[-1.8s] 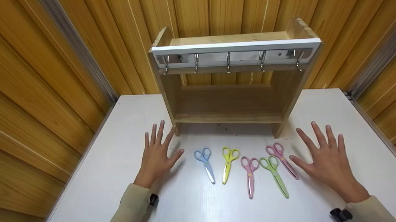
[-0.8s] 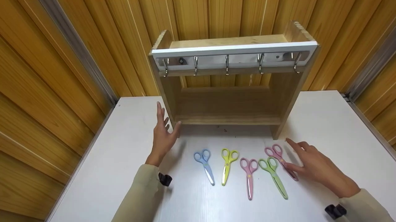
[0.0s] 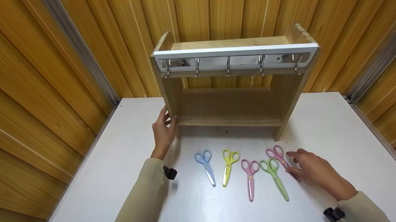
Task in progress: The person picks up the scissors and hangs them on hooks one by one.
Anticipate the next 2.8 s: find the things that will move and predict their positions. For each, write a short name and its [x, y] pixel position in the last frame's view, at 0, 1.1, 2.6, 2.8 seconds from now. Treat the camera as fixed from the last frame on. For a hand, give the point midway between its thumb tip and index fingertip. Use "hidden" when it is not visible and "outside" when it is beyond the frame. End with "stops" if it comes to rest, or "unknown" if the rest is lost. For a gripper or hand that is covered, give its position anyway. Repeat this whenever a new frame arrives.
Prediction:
pink scissors: [282, 162] [284, 159] [290, 147] [291, 141]
right hand: [290, 165] [293, 167] [301, 156] [304, 149]

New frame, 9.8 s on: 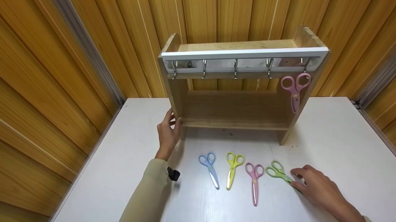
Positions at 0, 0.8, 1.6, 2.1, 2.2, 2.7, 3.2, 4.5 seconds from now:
green scissors: [284, 176] [285, 175] [286, 174] [287, 175] [286, 174] [286, 155] [277, 125] [262, 94]
right hand: [295, 182] [296, 182] [298, 180] [299, 182] [300, 182] [299, 162] [290, 132] [266, 103]

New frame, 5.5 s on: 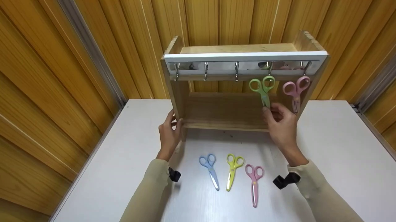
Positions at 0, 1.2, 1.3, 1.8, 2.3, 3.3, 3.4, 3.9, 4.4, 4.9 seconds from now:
right hand: [268, 110] [268, 111] [269, 112] [267, 135] [258, 165] [272, 186] [274, 188] [277, 190] stops

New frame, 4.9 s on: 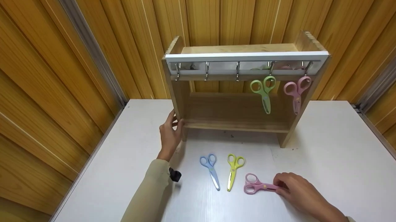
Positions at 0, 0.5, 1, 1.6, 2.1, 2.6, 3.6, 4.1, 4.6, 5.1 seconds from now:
pink scissors: [262, 186] [261, 189] [260, 189] [250, 169] [238, 141] [233, 117] [234, 96] stops
right hand: [278, 192] [277, 195] [278, 193] [270, 171] [256, 147] [246, 128] [240, 113] stops

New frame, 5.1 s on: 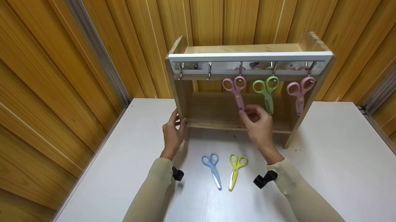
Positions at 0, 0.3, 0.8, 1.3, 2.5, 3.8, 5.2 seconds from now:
right hand: [245, 113] [244, 113] [245, 113] [245, 117] [229, 171] [254, 177] [255, 177]

